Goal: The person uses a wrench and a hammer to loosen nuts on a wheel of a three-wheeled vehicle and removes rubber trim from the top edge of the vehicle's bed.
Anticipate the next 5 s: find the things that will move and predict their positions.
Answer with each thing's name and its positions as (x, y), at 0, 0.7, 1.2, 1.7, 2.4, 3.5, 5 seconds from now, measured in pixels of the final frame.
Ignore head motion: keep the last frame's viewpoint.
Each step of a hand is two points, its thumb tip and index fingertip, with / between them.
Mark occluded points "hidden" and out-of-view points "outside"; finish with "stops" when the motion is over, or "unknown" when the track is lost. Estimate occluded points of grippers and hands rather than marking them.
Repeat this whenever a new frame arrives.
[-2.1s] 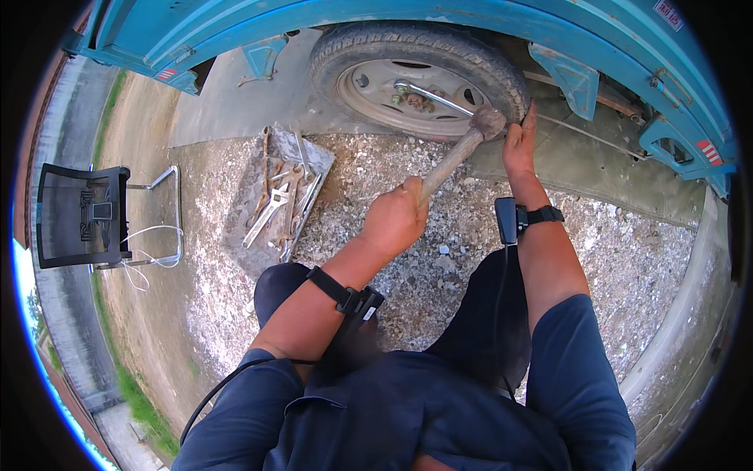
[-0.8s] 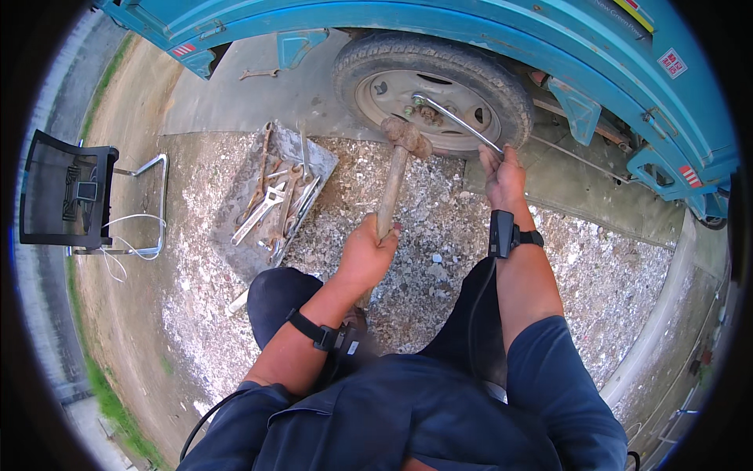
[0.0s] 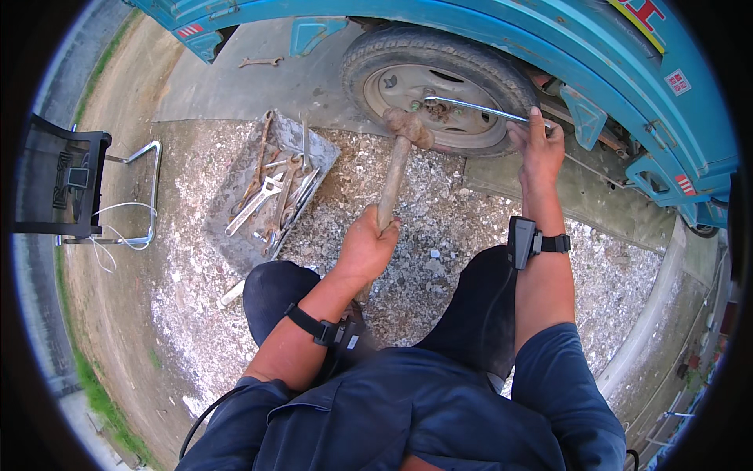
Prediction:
rusty hammer with wooden handle: (392, 183) (392, 182) (433, 170) (459, 150) (471, 157) (466, 151) (369, 175)
chrome L-shaped lug wrench: (482, 110) (481, 107) (479, 108) (480, 114) (475, 112) (479, 118) (486, 143)
left hand: (397, 223)/(385, 221) (395, 222)/(383, 220) (427, 215)/(414, 211) (458, 192)/(444, 185) (453, 190)/(440, 182) (457, 191)/(441, 180) (383, 207)/(374, 210)
right hand: (536, 110)/(535, 121) (530, 108)/(527, 119) (531, 114)/(547, 105) (530, 120)/(541, 104) (531, 125)/(540, 105) (533, 132)/(540, 108) (528, 144)/(524, 158)

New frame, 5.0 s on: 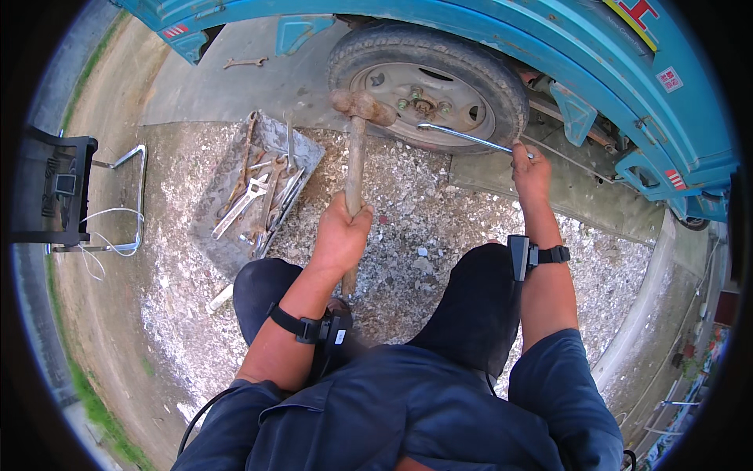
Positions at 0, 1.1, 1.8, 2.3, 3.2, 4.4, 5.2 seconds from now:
rusty hammer with wooden handle: (354, 174) (359, 177) (359, 179) (364, 180) (427, 175) (448, 182) (451, 168)
left hand: (369, 207)/(359, 209) (374, 211)/(365, 212) (372, 215)/(362, 215) (373, 216)/(364, 218) (425, 214)/(411, 213) (447, 213)/(436, 210) (447, 197)/(435, 192)
right hand: (515, 140)/(511, 154) (519, 144)/(518, 160) (494, 128)/(501, 139) (499, 124)/(503, 139) (518, 134)/(527, 121) (515, 138)/(523, 122) (515, 140)/(522, 120)

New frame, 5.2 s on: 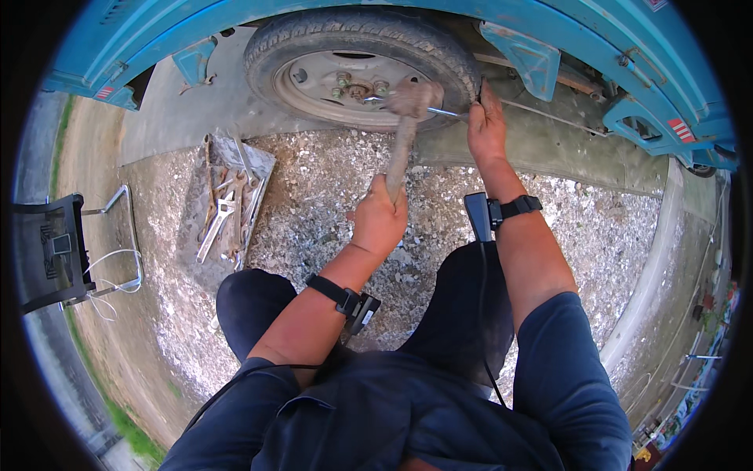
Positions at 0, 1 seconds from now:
left hand: (400, 187)/(386, 184) (383, 200)/(372, 194)

